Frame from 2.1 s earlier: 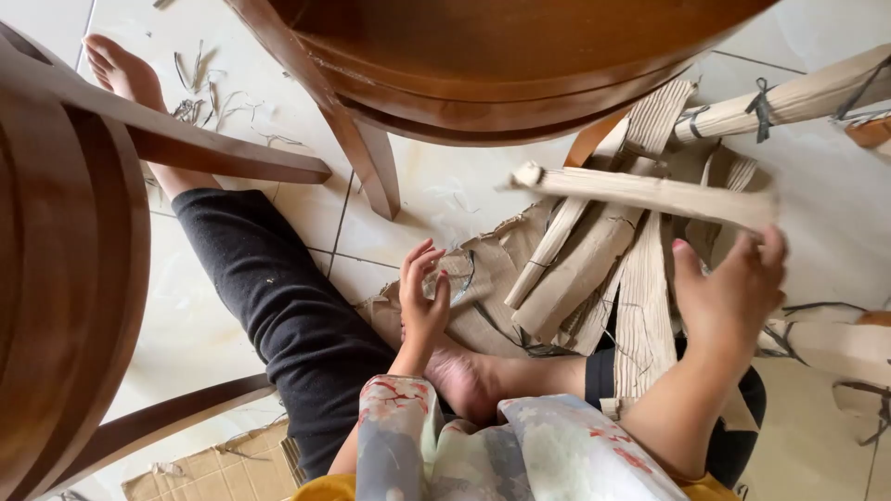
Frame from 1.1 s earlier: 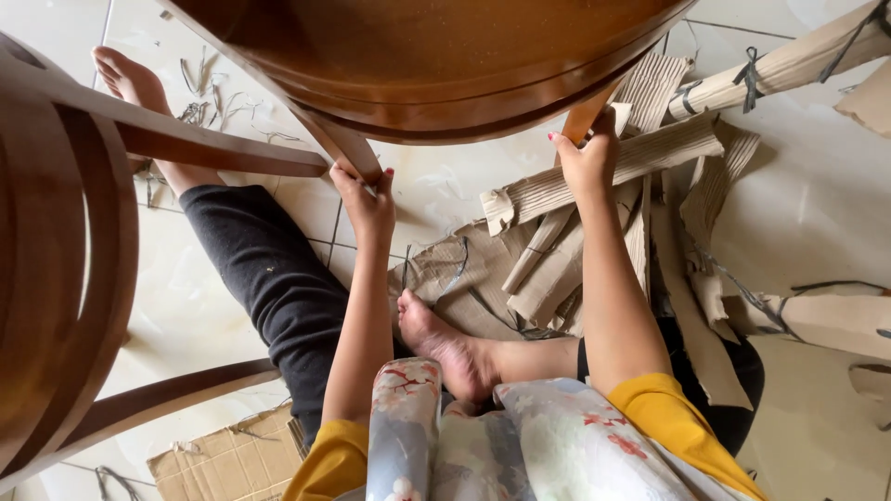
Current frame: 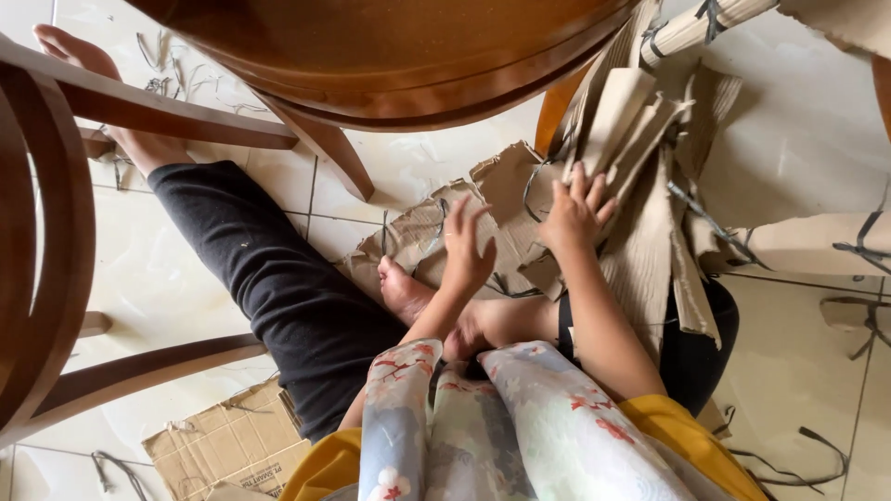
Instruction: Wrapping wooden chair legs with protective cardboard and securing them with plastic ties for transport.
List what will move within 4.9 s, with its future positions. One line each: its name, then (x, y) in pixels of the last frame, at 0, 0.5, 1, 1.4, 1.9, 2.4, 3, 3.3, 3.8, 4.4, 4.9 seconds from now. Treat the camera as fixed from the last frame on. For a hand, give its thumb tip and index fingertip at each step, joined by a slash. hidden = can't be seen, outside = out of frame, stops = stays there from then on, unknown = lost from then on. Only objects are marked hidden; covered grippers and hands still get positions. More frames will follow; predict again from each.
round wooden chair: (411, 56) (386, 66) (366, 76) (367, 71) (385, 52) (407, 74) (460, 171) (469, 212) (474, 275) stops
dark plastic tie: (515, 292) (515, 292) (515, 292) (515, 292) (515, 292) (515, 292) (542, 299) (541, 302) (540, 310) (570, 335) (540, 289)
left hand: (492, 242)/(489, 207) (516, 254)/(521, 210) (524, 273)/(538, 219) (538, 253)/(552, 189) (554, 259)/(560, 196) (555, 267)/(565, 226) (565, 299)/(564, 281) (540, 323)/(547, 304) (546, 324)/(553, 325) (513, 311)/(520, 302) (494, 285)/(498, 271)
right hand: (549, 221)/(554, 185) (533, 155)/(564, 119) (524, 146)/(551, 124) (528, 136)/(556, 118) (533, 121)/(555, 109) (534, 158)/(564, 156) (511, 219)/(551, 220) (506, 227)/(545, 222) (537, 288)/(546, 257) (643, 310)/(626, 298) (576, 292)/(589, 273)

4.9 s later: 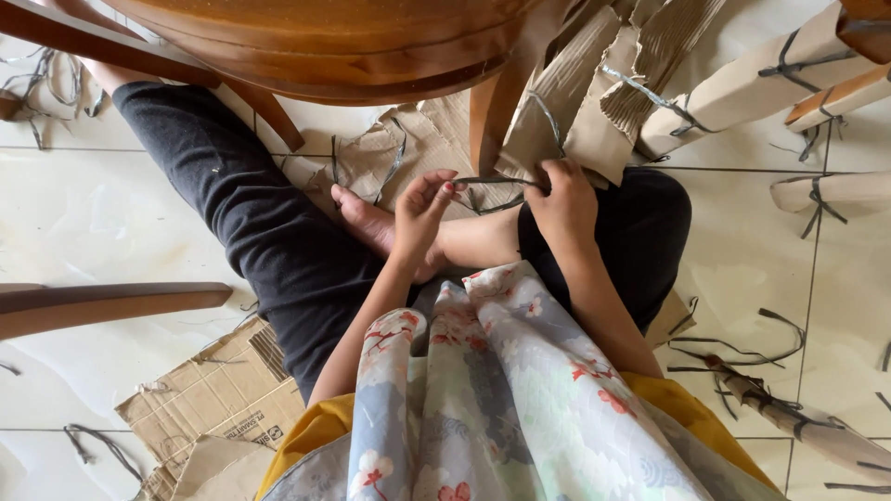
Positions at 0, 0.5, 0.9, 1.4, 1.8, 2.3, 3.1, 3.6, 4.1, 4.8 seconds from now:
corrugated cardboard strip: (553, 104) (551, 146) (507, 129) (496, 146) (473, 157) (504, 154) (505, 119) (501, 118) (494, 118) (493, 112)
dark plastic tie: (494, 180) (534, 132) (496, 198) (483, 173) (487, 211) (496, 198) (621, 75) (583, 66) (539, 93) (406, 119)
left hand: (450, 185)/(453, 171) (513, 219)/(477, 150) (436, 158)/(440, 148) (442, 153)/(440, 144) (435, 155)/(437, 146) (464, 141)/(473, 134) (479, 139)/(439, 104) (460, 146)/(443, 117) (444, 144)/(437, 121) (414, 126)/(436, 136)
right hand: (533, 186)/(544, 165) (553, 177)/(597, 118) (535, 169)/(588, 86) (520, 158)/(533, 108) (515, 147)/(520, 151) (518, 180)/(541, 144) (619, 125)/(628, 59) (571, 89)/(565, 67) (475, 110)/(517, 75) (473, 90)/(517, 48)

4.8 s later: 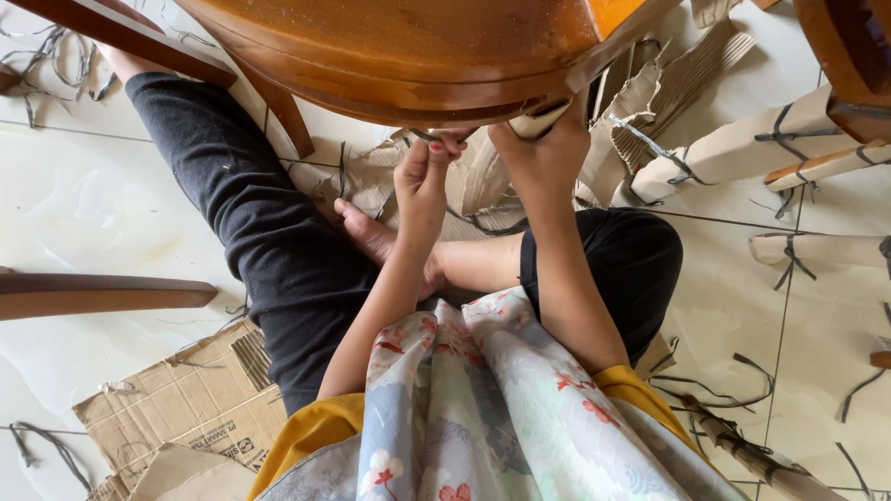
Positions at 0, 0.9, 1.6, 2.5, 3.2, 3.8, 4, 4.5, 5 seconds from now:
corrugated cardboard strip: (512, 139) (530, 138) stops
dark plastic tie: (429, 136) (495, 180) (517, 156) (516, 148) (529, 177) (501, 161) (509, 154) (514, 163) (505, 163)
left hand: (437, 144)/(455, 155) (485, 232)/(488, 236) (544, 246)/(547, 244) (544, 167)/(544, 140) (512, 169)/(522, 150) (512, 179)/(517, 172) (521, 182)/(528, 178) (516, 175)/(525, 171) (523, 190)/(524, 185)
right hand: (497, 117)/(544, 83) (488, 126)/(556, 90) (508, 175)/(531, 164) (528, 234)/(519, 223) (581, 176)/(590, 172) (516, 153)/(538, 147) (525, 159)/(543, 154) (538, 176)/(534, 165) (513, 165)/(524, 164)

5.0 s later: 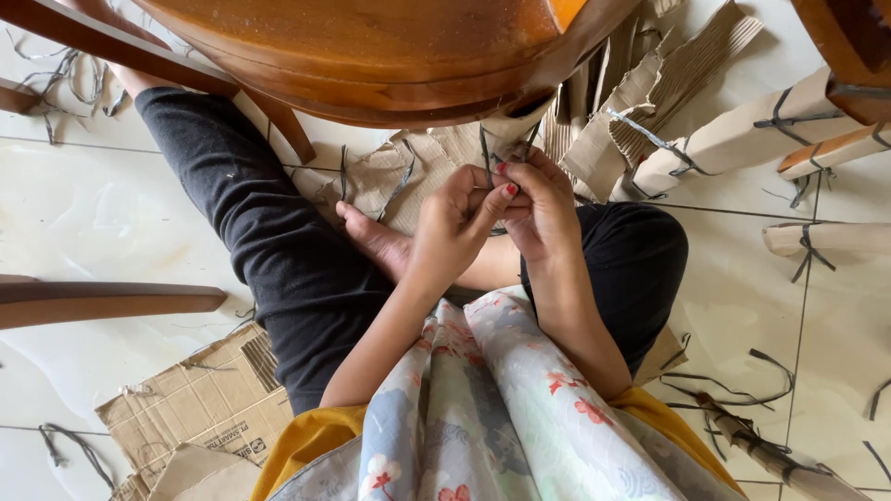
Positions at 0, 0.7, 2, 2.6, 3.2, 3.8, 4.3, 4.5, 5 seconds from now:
dark plastic tie: (494, 161) (504, 171) (499, 135) (497, 134) (505, 143) stops
left hand: (510, 187)/(512, 182) (464, 176)/(479, 179) (434, 131)/(447, 157) (495, 147)/(492, 138) (512, 168)/(502, 140) (505, 162)/(497, 137) (495, 145)/(496, 146) (498, 144)/(500, 152) (502, 141)/(504, 151)
right hand: (505, 163)/(515, 161) (545, 156)/(542, 191) (516, 127)/(564, 166) (517, 130)/(560, 169) (466, 201)/(508, 229) (507, 152)/(508, 149) (506, 149)/(516, 144) stops

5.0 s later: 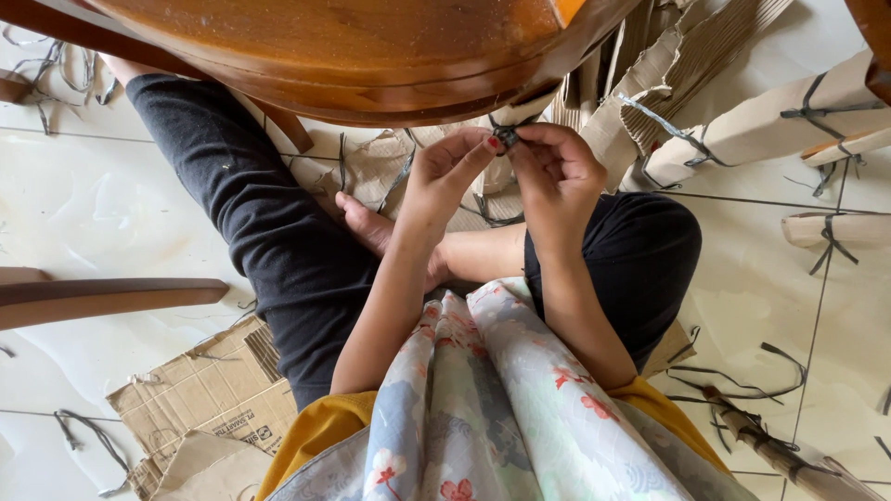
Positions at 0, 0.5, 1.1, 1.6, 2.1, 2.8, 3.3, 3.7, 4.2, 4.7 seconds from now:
left hand: (504, 136)/(507, 146) (498, 138)/(497, 141) (497, 141)/(497, 128) (497, 150)/(499, 137) (485, 149)/(483, 151) (466, 149)/(465, 149) (463, 145)/(460, 142) (442, 150)/(438, 148) (455, 216)/(455, 210) (413, 199)/(421, 204)
right hand: (515, 143)/(520, 134) (515, 144)/(528, 140) (512, 149)/(527, 147) (510, 152)/(518, 148) (503, 156)/(508, 151) (549, 128)/(539, 135) (552, 130)/(550, 128) (509, 207)/(509, 200) (480, 223)/(484, 213) (470, 226)/(474, 218)

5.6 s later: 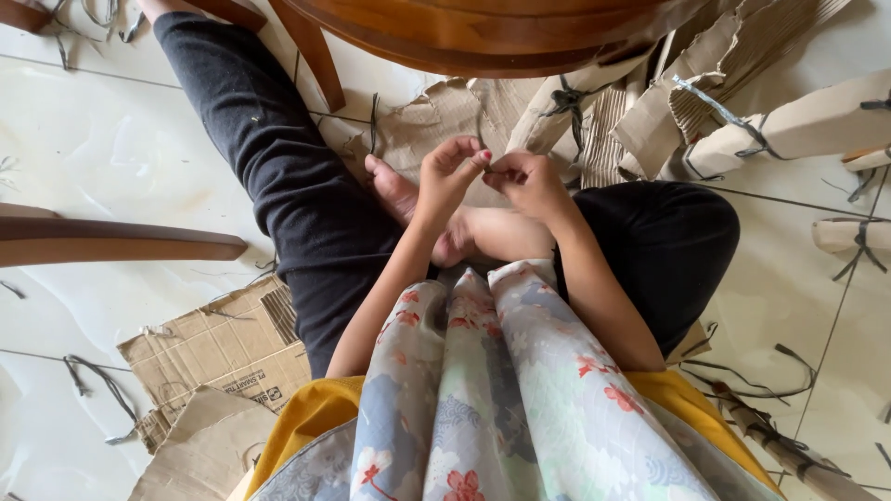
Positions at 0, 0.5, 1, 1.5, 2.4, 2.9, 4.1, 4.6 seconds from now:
dark plastic tie: (487, 166) (517, 148) (659, 89) (606, 124) (583, 139) (571, 153) stops
left hand: (491, 155)/(484, 147) (475, 139)/(471, 136) (474, 145)/(470, 141) (490, 138)/(485, 123) (533, 146)/(538, 141) (556, 152)/(558, 146) stops
right hand: (483, 178)/(487, 172) (564, 159)/(566, 156) (679, 115)/(674, 109) (594, 109)/(593, 132) (574, 122)/(574, 127) (576, 134)/(571, 138) (573, 148)/(568, 142) (579, 146)/(571, 145)

